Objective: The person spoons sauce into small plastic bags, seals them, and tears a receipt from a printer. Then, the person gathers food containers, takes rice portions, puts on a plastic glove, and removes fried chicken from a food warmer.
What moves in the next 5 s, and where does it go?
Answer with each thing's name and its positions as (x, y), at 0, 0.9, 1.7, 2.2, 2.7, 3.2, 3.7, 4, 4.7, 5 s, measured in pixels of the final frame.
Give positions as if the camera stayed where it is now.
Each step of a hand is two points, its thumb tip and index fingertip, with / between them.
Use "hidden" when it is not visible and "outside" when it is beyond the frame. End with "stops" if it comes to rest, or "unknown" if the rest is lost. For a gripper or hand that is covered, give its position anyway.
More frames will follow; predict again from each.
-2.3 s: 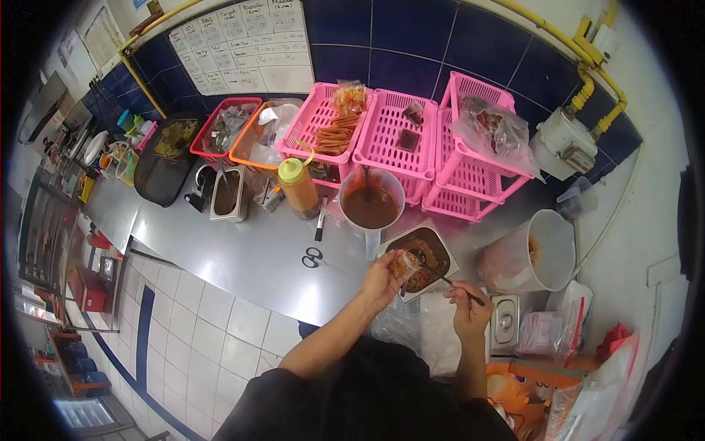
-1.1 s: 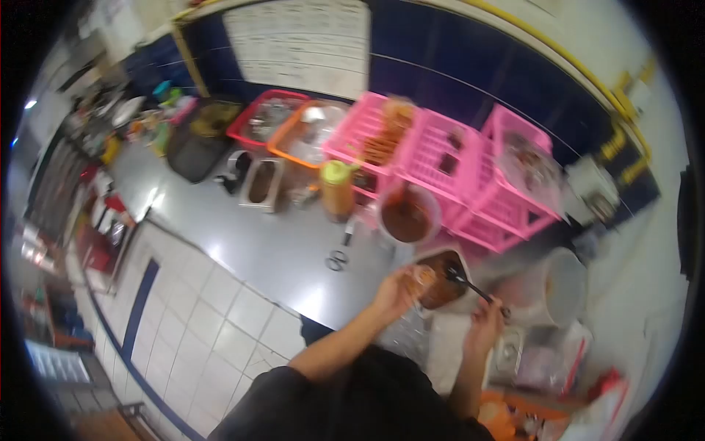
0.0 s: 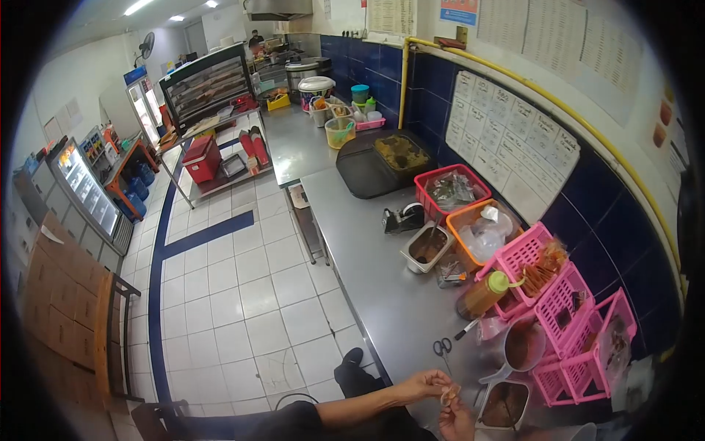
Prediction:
small clear zip bag: (449, 395) (401, 343) (416, 319) (411, 310) (416, 312) (411, 317) (414, 314) (417, 310) (424, 308) (424, 308)
left hand: (445, 388)/(450, 384) (404, 326)/(402, 337) (412, 309)/(411, 306) (412, 292)/(414, 292) (419, 290)/(421, 296) (418, 298)/(419, 300) (420, 292)/(419, 296) (424, 284)/(424, 292) (405, 271)/(407, 278) (406, 274)/(407, 279)
right hand: (456, 398)/(450, 391) (408, 337)/(408, 338) (420, 321)/(422, 324) (418, 306)/(429, 302) (437, 302)/(431, 301) (420, 307)/(419, 306) (424, 312)/(425, 312) (441, 317)/(444, 317) (478, 328)/(484, 321) (479, 330)/(483, 326)

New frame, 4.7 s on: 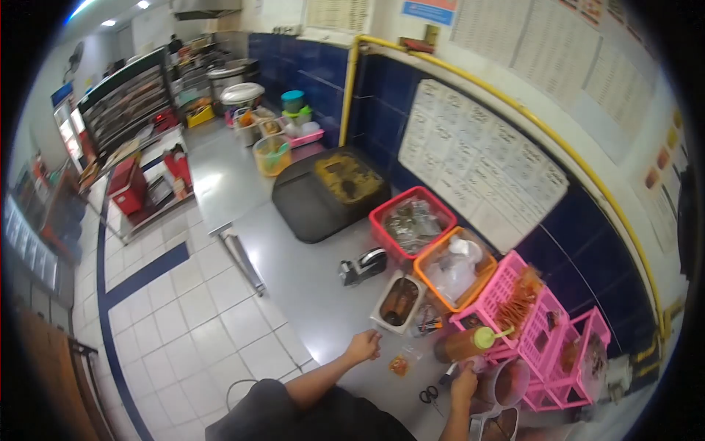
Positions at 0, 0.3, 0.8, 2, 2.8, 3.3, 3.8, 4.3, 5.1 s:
left hand: (379, 335)/(380, 338) (380, 336)/(381, 340) (379, 335)/(379, 340) (382, 336)/(381, 342) (424, 387)/(419, 386) (421, 389)/(419, 388) (412, 388)/(406, 382) (416, 387)/(410, 385) (414, 378)/(413, 380)
right hand: (464, 375)/(469, 367) (464, 375)/(468, 370) (456, 374)/(465, 369) (461, 366)/(468, 363) (430, 388)/(430, 383) (417, 391)/(431, 385) (420, 390)/(431, 385) (427, 382)/(431, 380) (422, 383)/(424, 380)

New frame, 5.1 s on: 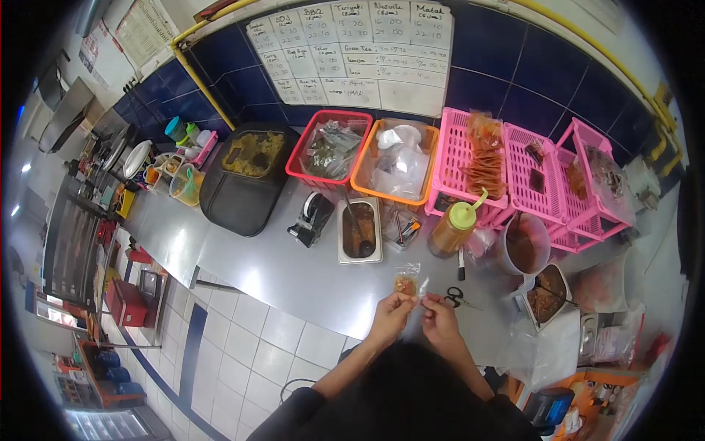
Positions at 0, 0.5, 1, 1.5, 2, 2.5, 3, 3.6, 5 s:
small clear zip bag: (420, 297) (414, 303) (417, 294) (431, 317) (490, 342) (499, 337) (509, 337) (516, 348) (517, 351)
small black ladle: hidden hidden hidden hidden hidden (566, 292) (563, 288) (559, 295) (556, 308)
left hand: (413, 300)/(414, 302) (409, 303)/(405, 301) (407, 299)/(400, 289) (412, 317)/(406, 312) (482, 332)/(481, 340) (492, 323)/(496, 324) (503, 325)/(505, 326) (510, 336)/(512, 337) (511, 340)/(513, 340)
right hand: (426, 299)/(428, 294) (423, 299)/(426, 292) (419, 291)/(438, 274) (437, 321)/(438, 298) (497, 344)/(494, 324) (575, 323)/(583, 316) (569, 295)/(566, 289) (574, 292)/(565, 292) (573, 310)/(564, 308)

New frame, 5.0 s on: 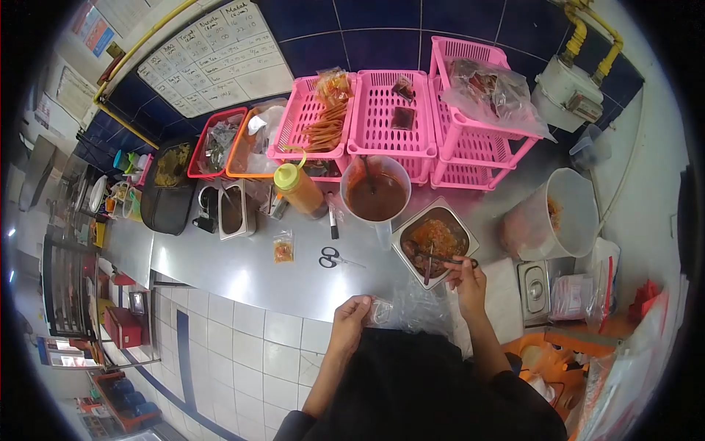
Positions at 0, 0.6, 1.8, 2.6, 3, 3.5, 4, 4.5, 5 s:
small clear zip bag: (380, 312) (377, 304) (424, 251) (427, 245) (427, 245) (390, 263) (383, 269) stops
small black ladle: (443, 259) (445, 247) (477, 256) (463, 263) (483, 255) (443, 243) (442, 250) stops
left hand: (366, 299)/(373, 300) (365, 294)/(372, 294) (410, 240)/(418, 243) (413, 234)/(424, 233) (407, 230)/(427, 230) (366, 251)/(387, 252) (361, 258)/(380, 259) (361, 262)/(379, 267) (366, 261)/(384, 261)
right hand: (467, 261)/(455, 258) (479, 260)/(469, 255) (511, 258)/(497, 256) (493, 281)/(482, 276) (509, 271)/(503, 264) (457, 252)/(454, 247) (467, 251)/(458, 250) (466, 256)/(457, 252) (477, 253)/(467, 247)

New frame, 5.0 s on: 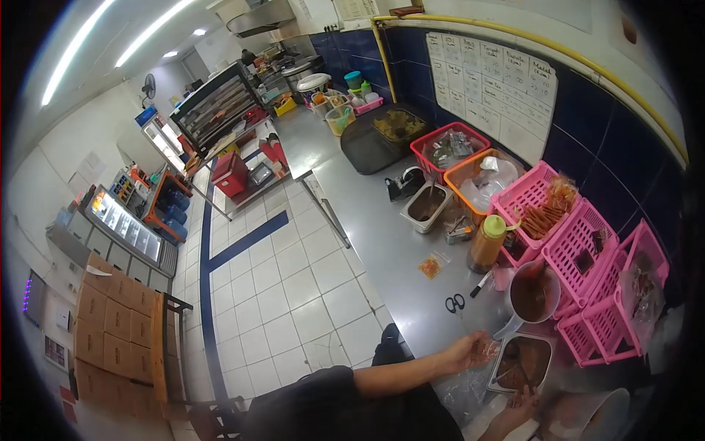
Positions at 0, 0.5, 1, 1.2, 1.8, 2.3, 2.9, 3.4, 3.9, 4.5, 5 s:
small clear zip bag: (486, 349) (506, 354) (512, 358) (514, 357) (503, 353) (464, 343) (418, 320) (401, 296) (402, 281) stops
small black ladle: (522, 374) (541, 391) (526, 397) (527, 398) (543, 388) (529, 371) stops
left hand: (483, 331)/(493, 343) (510, 337)/(517, 346) (518, 339)/(526, 346) (516, 337)/(525, 345) (503, 333)/(513, 342) (458, 323)/(468, 327) (410, 303)/(409, 295) (392, 275)/(395, 273) (399, 258)/(396, 258) (399, 248)/(404, 247) (406, 251)/(407, 254)
right hand: (538, 396)/(536, 387) (555, 418)/(551, 408) (530, 420)/(528, 413) (530, 422)/(529, 415) (557, 412)/(554, 403) (476, 360)/(471, 358) (423, 310)/(423, 310) (404, 281)/(407, 281) (404, 270)/(411, 273) (414, 253)/(410, 255) (409, 256)/(411, 257)

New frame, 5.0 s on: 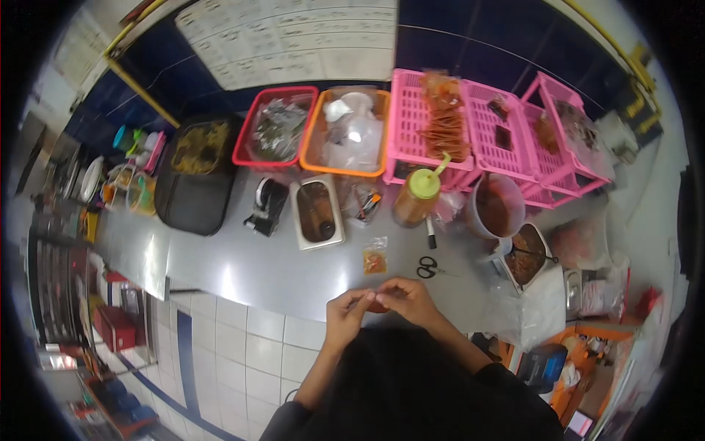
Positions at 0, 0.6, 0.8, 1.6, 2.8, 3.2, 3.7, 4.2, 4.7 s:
small clear zip bag: (377, 303) (350, 282) (350, 269) (350, 269) (350, 269) (350, 269) (350, 269) hidden hidden
small clear zip bag: hidden hidden hidden hidden (378, 297) (367, 310) (356, 304) (347, 294) (343, 293)
left hand: (371, 294)/(372, 293) (341, 267)/(347, 269) (315, 255)/(321, 253) (309, 258)/(320, 256) (371, 294)/(367, 293) (353, 308)/(360, 309) (345, 313)/(336, 302) (338, 309)/(326, 297) (336, 302)/(342, 301)
right hand: (380, 296)/(379, 293) (427, 260)/(430, 259) (442, 218)/(446, 208) (433, 213)/(438, 209) (379, 296)/(384, 271) (364, 310)/(368, 290) (354, 308)/(353, 296) (356, 295)/(360, 292) (357, 294)/(359, 289)

